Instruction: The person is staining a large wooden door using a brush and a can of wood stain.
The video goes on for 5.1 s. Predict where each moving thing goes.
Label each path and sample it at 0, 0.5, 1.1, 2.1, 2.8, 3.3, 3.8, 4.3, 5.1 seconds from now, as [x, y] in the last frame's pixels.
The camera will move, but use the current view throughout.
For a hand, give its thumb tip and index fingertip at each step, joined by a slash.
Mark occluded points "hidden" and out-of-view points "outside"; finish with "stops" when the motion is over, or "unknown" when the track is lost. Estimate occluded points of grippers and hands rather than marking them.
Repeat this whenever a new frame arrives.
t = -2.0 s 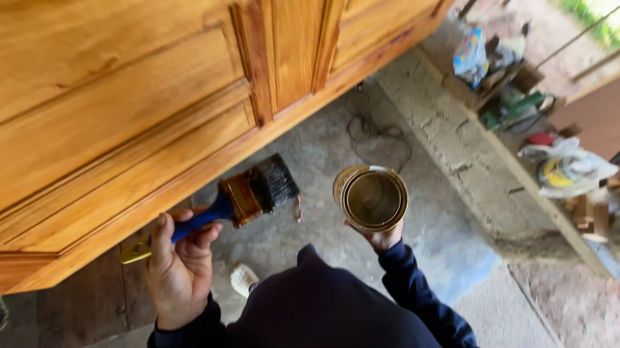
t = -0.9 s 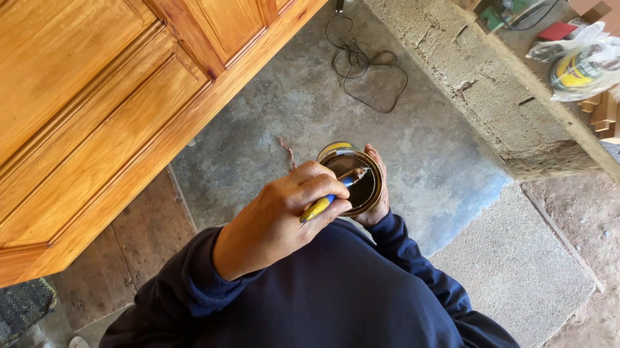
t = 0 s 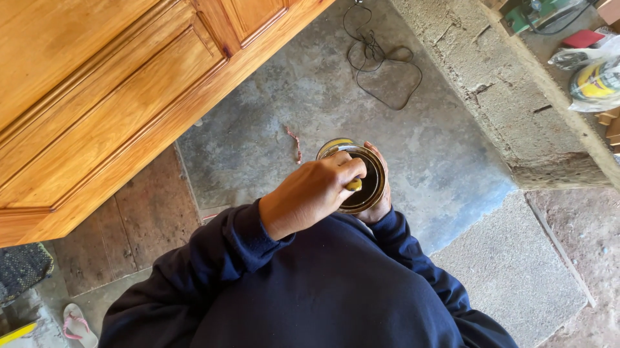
left hand: [356, 191]/[358, 176] [355, 189]/[356, 176] [357, 190]/[358, 179] [354, 187]/[354, 179] [349, 186]/[351, 173] [345, 182]/[345, 174] stops
right hand: [348, 184]/[345, 157] [330, 209]/[359, 152] [374, 155]/[346, 157] [365, 160]/[344, 155] [327, 207]/[334, 166] [359, 170]/[341, 164] [361, 171]/[339, 169] [362, 169]/[340, 167] [353, 169]/[338, 159]

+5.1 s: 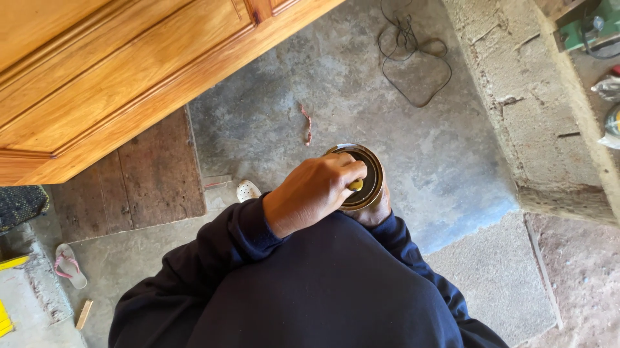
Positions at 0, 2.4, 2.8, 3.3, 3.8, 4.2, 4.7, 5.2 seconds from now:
blue and yellow handled paintbrush: [355, 184] [359, 181] [363, 186] [370, 186] [369, 180] [341, 150] [276, 140] [216, 160]
open can of wood stain: [356, 178] hidden hidden [375, 166] [367, 153] [357, 122] [326, 117] [286, 131]
left hand: [351, 187]/[358, 176] [368, 191]/[369, 184] [374, 196]/[371, 188] [375, 203]/[377, 193] [372, 199]/[374, 188] [349, 174]/[348, 161] [284, 155]/[275, 143] [221, 188]/[212, 168]

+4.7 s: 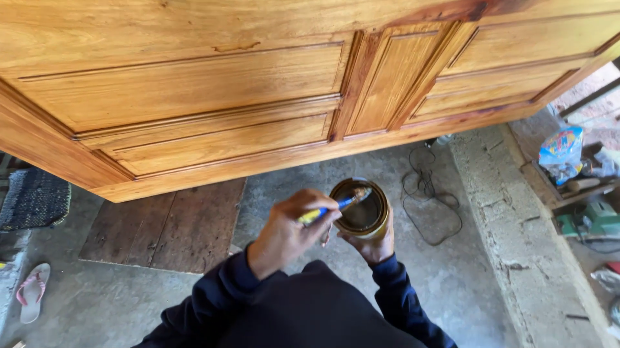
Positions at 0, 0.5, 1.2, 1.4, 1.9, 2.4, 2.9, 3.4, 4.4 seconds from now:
blue and yellow handled paintbrush: [336, 206] [293, 206] [247, 219] [240, 217] [252, 185] [264, 180] [259, 148] [211, 92] [359, 75]
open can of wood stain: [359, 209] [330, 207] [295, 200] [294, 197] [306, 170] [311, 163] [300, 145] [305, 147] [372, 187]
left hand: [338, 219]/[335, 208] [287, 226]/[290, 209] [245, 235]/[234, 231] [241, 232]/[234, 227] [254, 207]/[244, 197] [268, 200]/[258, 190] [257, 166]/[250, 161] [215, 119]/[204, 109] [359, 109]/[363, 94]
right hand: [385, 205]/[360, 194] [343, 205]/[333, 184] [324, 190]/[290, 192] [318, 186]/[290, 185] [331, 166]/[305, 164] [327, 165]/[312, 156] [299, 166]/[301, 138] [295, 180]/[307, 140] [361, 207]/[378, 180]

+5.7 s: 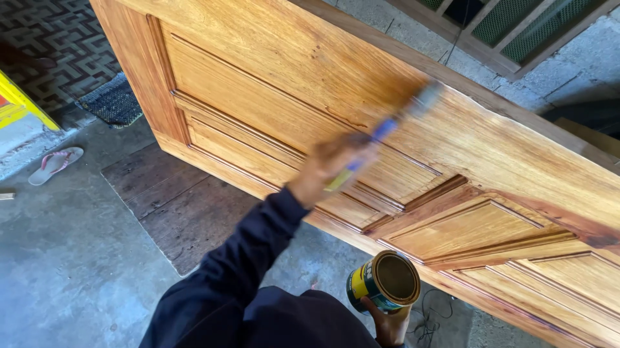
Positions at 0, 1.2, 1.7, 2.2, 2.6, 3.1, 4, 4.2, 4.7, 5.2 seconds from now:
blue and yellow handled paintbrush: [384, 130] [434, 138] [483, 176] [532, 180] [417, 161] [460, 191] [528, 243] [473, 193] [333, 152] [505, 222]
open can of wood stain: [385, 282] [376, 292] [383, 303] [392, 309] [380, 299] [387, 304] [387, 311] [387, 330] outside outside
left hand: [364, 160]/[369, 150] [437, 178]/[436, 164] [503, 219]/[498, 214] [524, 219]/[531, 210] [431, 201]/[429, 193] [451, 219]/[455, 213] [508, 258]/[513, 259] [461, 220]/[468, 213] [339, 172]/[336, 164] [497, 238]/[499, 231]
right hand: [365, 299]/[393, 281] [355, 306]/[382, 290] [358, 312]/[387, 298] [368, 319]/[398, 307] [359, 314]/[389, 298] [364, 315]/[391, 302] [362, 322]/[389, 308] [361, 342]/[392, 328] outside outside

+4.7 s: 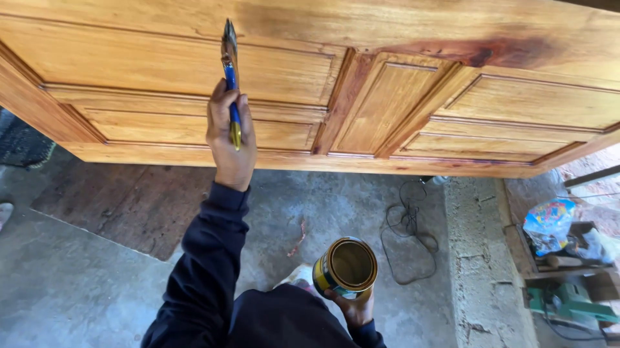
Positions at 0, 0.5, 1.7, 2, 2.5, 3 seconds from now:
blue and yellow handled paintbrush: [231, 80] [395, 78] [577, 83] [447, 32] [423, 57] [456, 99]
open can of wood stain: [346, 269] [386, 273] [449, 230] [456, 235] [450, 227] [454, 247]
left hand: [246, 98]/[238, 90] [396, 96]/[394, 89] [557, 110]/[576, 101] [439, 61]/[452, 45] [436, 85]/[432, 78] [457, 118]/[457, 111]
right hand: [330, 291]/[350, 267] [364, 291]/[388, 272] [437, 254]/[454, 229] [441, 253]/[458, 225] [436, 249]/[453, 215] [437, 265]/[462, 240]

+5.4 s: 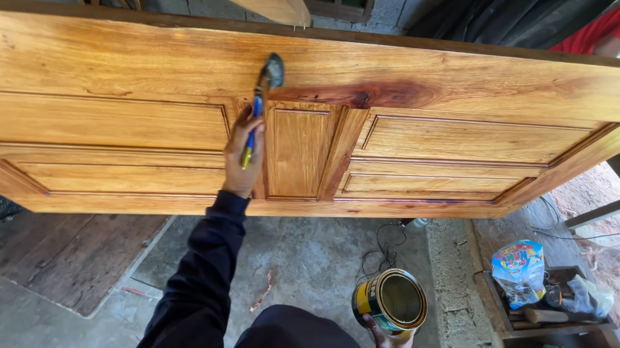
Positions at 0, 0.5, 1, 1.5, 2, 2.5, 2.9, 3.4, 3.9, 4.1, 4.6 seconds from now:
blue and yellow handled paintbrush: [258, 105] [392, 134] [270, 113] [295, 114] [298, 118] [239, 116] [307, 165] [362, 250] [368, 282] stops
open can of wood stain: hidden hidden hidden [382, 238] [383, 247] [370, 247] [391, 238] [369, 260] [363, 268] [362, 279] [358, 288]
left hand: [266, 130]/[268, 124] [398, 161]/[392, 140] [277, 137]/[277, 128] [310, 133]/[305, 123] [301, 146]/[304, 135] [256, 137]/[255, 128] [293, 165]/[297, 163] [376, 255]/[367, 252] [373, 286]/[369, 276] [366, 294]/[374, 279] [364, 292]/[368, 286]

